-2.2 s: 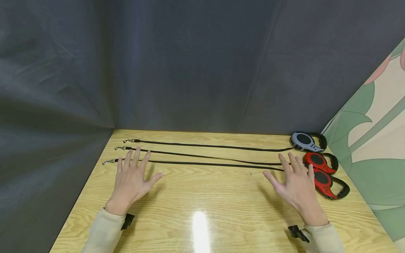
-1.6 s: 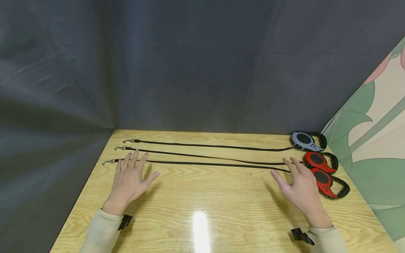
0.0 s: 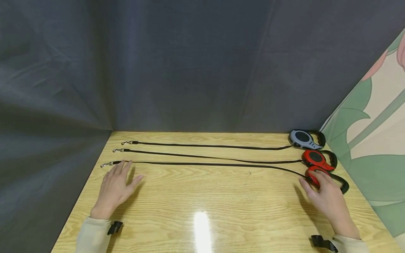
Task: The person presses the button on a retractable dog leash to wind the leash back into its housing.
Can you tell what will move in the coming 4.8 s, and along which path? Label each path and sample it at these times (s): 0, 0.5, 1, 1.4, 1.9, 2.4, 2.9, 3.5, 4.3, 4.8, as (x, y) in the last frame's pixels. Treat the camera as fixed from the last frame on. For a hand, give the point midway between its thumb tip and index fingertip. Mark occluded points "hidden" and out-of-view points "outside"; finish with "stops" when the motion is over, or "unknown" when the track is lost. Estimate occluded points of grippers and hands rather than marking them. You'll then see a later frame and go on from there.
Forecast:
left hand: (141, 168) (136, 169) (129, 168) (122, 167) (123, 166) (117, 170) (119, 170) (118, 171) (117, 174) (113, 177)
right hand: (309, 176) (316, 178) (322, 181) (325, 183) (325, 185) (326, 189) (322, 189) (325, 179) (334, 181) (334, 185)

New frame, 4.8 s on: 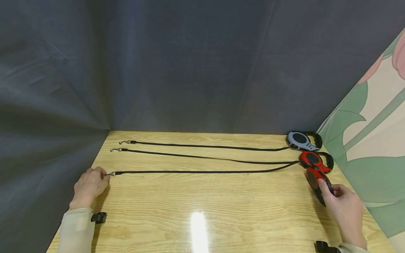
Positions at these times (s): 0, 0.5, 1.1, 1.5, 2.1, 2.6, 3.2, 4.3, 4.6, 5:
left hand: (110, 176) (111, 178) (113, 177) (110, 178) (108, 172) (106, 164) (101, 167) (97, 169) stops
right hand: (330, 186) (330, 185) (331, 185) (331, 185) (335, 184) (340, 184) stops

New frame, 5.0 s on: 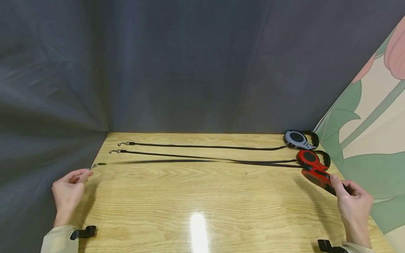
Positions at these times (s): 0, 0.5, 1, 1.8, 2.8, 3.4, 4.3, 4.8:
red retractable dog leash: (316, 176) (310, 177) (307, 177) (299, 179) (286, 177) (282, 179) (278, 178) (275, 177)
left hand: (93, 171) (100, 170) (101, 169) (105, 171) (114, 172) (119, 173) (124, 170) (124, 171)
right hand: (336, 182) (331, 179) (330, 177) (321, 176) (306, 174) (300, 175) (295, 175) (292, 174)

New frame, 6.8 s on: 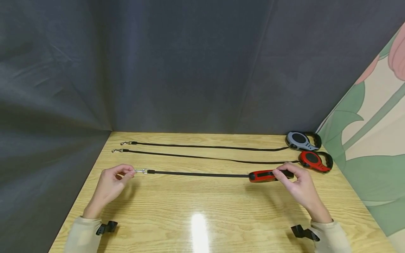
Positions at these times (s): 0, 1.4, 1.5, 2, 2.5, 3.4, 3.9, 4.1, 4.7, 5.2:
red retractable dog leash: (264, 176) (251, 179) (250, 179) (245, 179) (241, 181) (235, 182) (232, 183) (229, 183) (221, 185) (215, 186)
left hand: (139, 172) (148, 174) (149, 174) (152, 175) (155, 176) (163, 179) (166, 180) (167, 180) (172, 184) (175, 185)
right hand: (278, 173) (263, 176) (262, 176) (258, 177) (254, 179) (248, 180) (245, 181) (242, 181) (234, 184) (227, 185)

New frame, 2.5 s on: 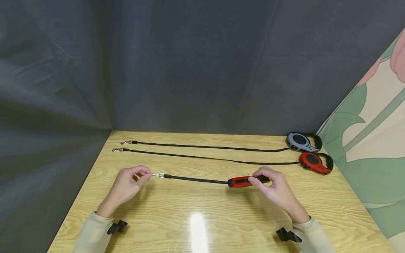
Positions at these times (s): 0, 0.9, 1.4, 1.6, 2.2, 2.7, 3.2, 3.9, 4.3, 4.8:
red retractable dog leash: (242, 182) (235, 183) (232, 183) (229, 184) (221, 186) (215, 186) (212, 187) stops
left hand: (155, 176) (164, 178) (166, 179) (167, 180) (173, 183) (175, 185) (177, 186) (180, 188) (182, 189) (185, 191)
right hand: (255, 180) (248, 181) (245, 182) (243, 182) (234, 185) (228, 186) (224, 187) (222, 188) (222, 186) (224, 183)

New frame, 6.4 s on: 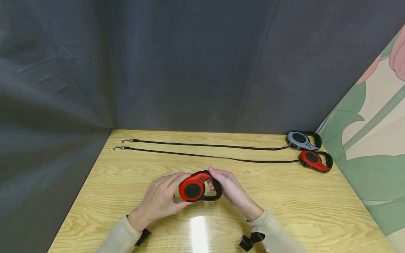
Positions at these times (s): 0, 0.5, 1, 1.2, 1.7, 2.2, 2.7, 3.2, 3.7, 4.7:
red retractable dog leash: (194, 189) (184, 183) (175, 185) (171, 185) (167, 188) stops
left hand: (195, 190) (187, 186) (179, 186) (176, 187) (171, 192) (170, 193) (170, 192) (169, 191) (164, 178) (156, 174)
right hand: (212, 175) (202, 181) (191, 182) (187, 183) (180, 185) (181, 187) (181, 186) (181, 184) (203, 170) (254, 159)

